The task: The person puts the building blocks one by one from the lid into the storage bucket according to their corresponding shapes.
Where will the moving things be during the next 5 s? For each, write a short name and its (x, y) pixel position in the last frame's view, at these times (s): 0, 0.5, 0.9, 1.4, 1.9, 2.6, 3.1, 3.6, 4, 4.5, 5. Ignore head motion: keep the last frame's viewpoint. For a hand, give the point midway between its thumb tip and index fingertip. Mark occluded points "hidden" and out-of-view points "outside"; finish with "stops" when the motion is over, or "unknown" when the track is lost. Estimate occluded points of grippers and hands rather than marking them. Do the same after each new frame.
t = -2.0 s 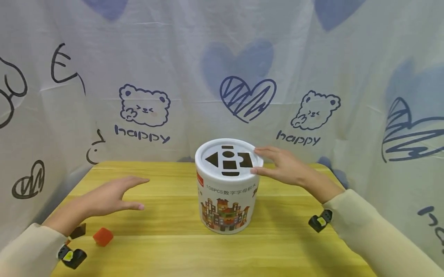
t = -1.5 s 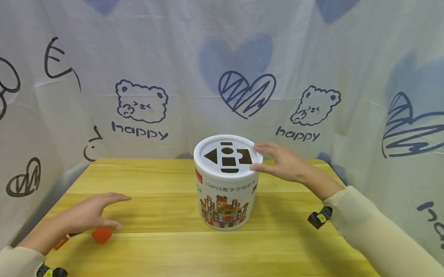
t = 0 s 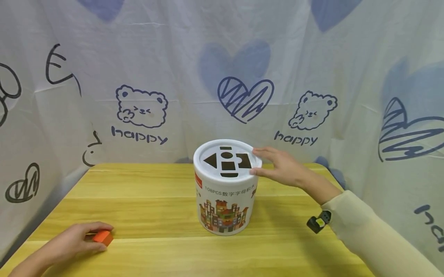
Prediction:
red-orange cube block: (103, 239) (118, 225) (130, 208) (151, 192) (170, 179) (201, 159) (219, 154) (228, 160) (229, 162) hidden hidden
left hand: (115, 234) (130, 221) (142, 207) (162, 192) (180, 180) (208, 163) (224, 157) (231, 161) (233, 165) (229, 162) (207, 164)

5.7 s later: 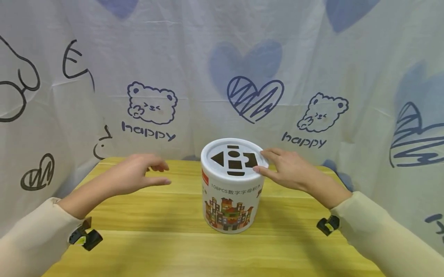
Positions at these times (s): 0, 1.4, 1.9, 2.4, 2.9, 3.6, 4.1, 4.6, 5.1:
flat orange rectangular block: hidden (67, 236) (67, 236) (65, 233) (72, 222) (83, 206) (111, 187) (139, 167) (167, 153)
left hand: (171, 175) (99, 212) (82, 226) (78, 232) unknown

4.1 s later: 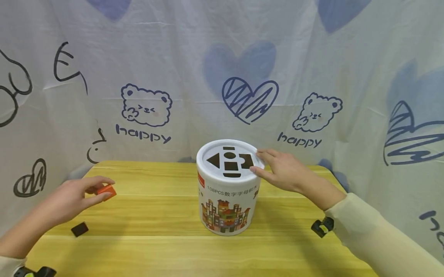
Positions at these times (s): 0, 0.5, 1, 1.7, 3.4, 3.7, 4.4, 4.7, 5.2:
flat orange rectangular block: (105, 192) (133, 172) (161, 158) (201, 143) (230, 144) hidden hidden hidden hidden
left hand: (118, 187) (144, 169) (170, 157) (206, 143) (232, 146) (232, 145) (226, 136) (214, 141) (181, 154)

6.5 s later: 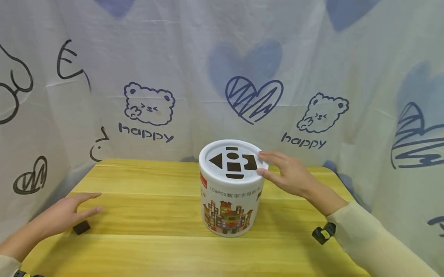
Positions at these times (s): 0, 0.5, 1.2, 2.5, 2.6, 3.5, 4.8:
dark brown triangular block: (82, 227) (82, 227) (82, 225) (93, 207) (95, 205) (115, 177) (186, 150)
left hand: (108, 198) (93, 214) (91, 220) (103, 204) (105, 203) (120, 174) (188, 150)

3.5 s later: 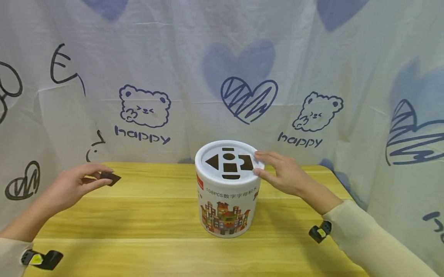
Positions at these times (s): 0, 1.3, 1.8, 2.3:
dark brown triangular block: (110, 178) (181, 149) (204, 149) (213, 157)
left hand: (116, 176) (184, 151) (206, 149) (215, 157)

